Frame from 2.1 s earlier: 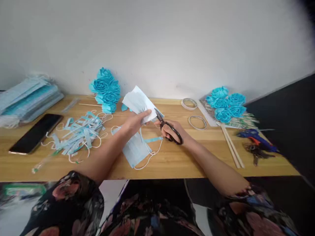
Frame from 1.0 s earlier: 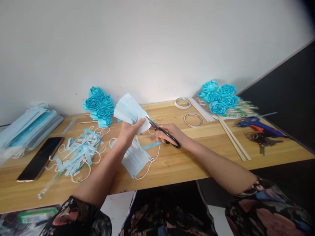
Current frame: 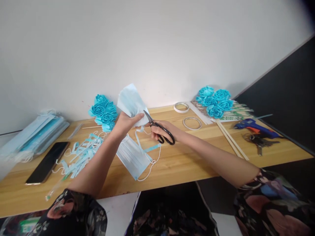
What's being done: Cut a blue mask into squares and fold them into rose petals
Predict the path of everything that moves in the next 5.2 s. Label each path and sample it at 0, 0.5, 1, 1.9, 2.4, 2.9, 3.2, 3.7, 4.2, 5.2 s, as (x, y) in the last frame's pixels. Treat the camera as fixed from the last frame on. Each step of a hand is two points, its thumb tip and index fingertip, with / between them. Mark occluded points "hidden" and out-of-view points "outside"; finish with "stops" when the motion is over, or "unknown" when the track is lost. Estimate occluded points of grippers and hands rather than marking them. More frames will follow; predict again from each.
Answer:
light blue pleated mask sheet: (132, 104) (139, 103) (139, 104) (139, 105) (139, 106) (143, 108) (143, 108) (142, 107) (145, 111) (144, 111)
left hand: (145, 114)/(141, 112) (150, 111)/(146, 105) (150, 112)/(145, 106) (149, 112)/(145, 109) (149, 110)/(146, 109) (152, 113)/(149, 111) (152, 113)/(148, 111) (150, 111)/(147, 112) (153, 113)/(149, 114) (152, 113)/(149, 114)
right hand: (148, 128)/(147, 130) (154, 121)/(157, 128) (155, 124)/(151, 125) (154, 124)/(151, 126) (154, 124)/(155, 129) (155, 123)/(159, 131) stops

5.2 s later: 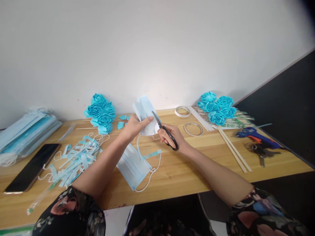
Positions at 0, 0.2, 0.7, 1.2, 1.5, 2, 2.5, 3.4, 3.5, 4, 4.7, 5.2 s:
light blue pleated mask sheet: (146, 114) (145, 115) (148, 117) (149, 117) (149, 117) (147, 117) (149, 120) (149, 121) (149, 121) (147, 122) (150, 125) (150, 124)

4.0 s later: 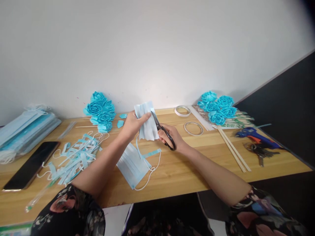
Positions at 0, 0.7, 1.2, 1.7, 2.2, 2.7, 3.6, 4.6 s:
light blue pleated mask sheet: (147, 121) (150, 123) (150, 123) (149, 125) (151, 127) (150, 127) (150, 128) (168, 117)
black-handled scissors: (162, 129) (164, 129) (164, 129) (163, 129) (164, 129) (164, 129) (164, 128) (182, 117)
mask edge strip with ear loops: (151, 153) (151, 153) (151, 153) (151, 153) (151, 153) (151, 153) (151, 153) (153, 143)
left hand: (153, 113)/(148, 116) (156, 116)/(151, 118) (157, 117)/(151, 119) (154, 114)/(149, 119) (156, 116)/(150, 120) (156, 115)/(150, 120) (157, 118)/(153, 122) (156, 138)/(155, 132)
right hand: (156, 130)/(160, 135) (158, 129)/(162, 135) (157, 129)/(163, 136) (156, 129)/(160, 135) (158, 129)/(163, 135) (158, 129)/(162, 134) (158, 127)/(163, 135) (174, 117)/(169, 117)

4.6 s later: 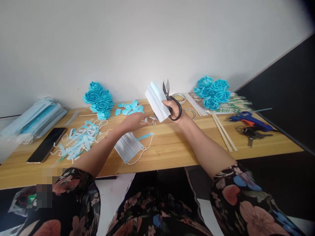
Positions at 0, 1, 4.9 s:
light blue pleated mask sheet: (157, 102) (156, 106) (153, 109)
black-handled scissors: (170, 100) (168, 104) (163, 108)
mask edge strip with ear loops: (146, 128) (38, 122) (80, 126)
left hand: (149, 123)/(149, 118) (16, 72)/(13, 79) unknown
right hand: (162, 101)/(158, 101) (160, 103)/(156, 101) (156, 108)/(153, 107)

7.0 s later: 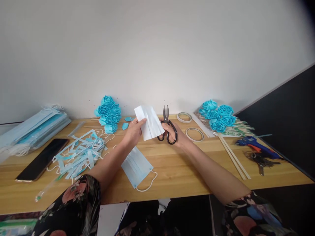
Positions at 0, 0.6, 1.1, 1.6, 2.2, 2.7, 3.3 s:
light blue pleated mask sheet: (149, 123) (153, 127) (152, 126) (147, 122) (158, 131) (158, 133) (164, 129)
black-handled scissors: (167, 125) (171, 125) (172, 125) (173, 129) (182, 128) stops
left hand: (149, 119)/(149, 117) (149, 124)/(151, 122) (146, 121)/(147, 122) (141, 118)/(143, 118) (155, 127)/(154, 125) (150, 123)/(147, 131) (147, 121)/(154, 130)
right hand: (161, 124)/(157, 121) (164, 126)/(163, 121) (165, 125)/(163, 119) (174, 126)/(174, 123) (164, 125)/(171, 133) (166, 124)/(174, 133) (169, 121)/(167, 127)

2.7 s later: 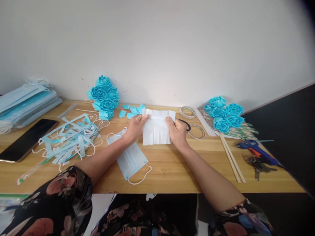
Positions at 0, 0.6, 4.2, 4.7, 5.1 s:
light blue pleated mask sheet: (157, 127) (164, 123) (178, 125) (163, 131) (164, 127)
left hand: (150, 114)/(145, 123) (147, 112)/(153, 122) unknown
right hand: (168, 117)/(175, 128) (172, 114)/(168, 121) (168, 120)/(169, 129) (159, 127)/(159, 128) (162, 125)/(162, 125)

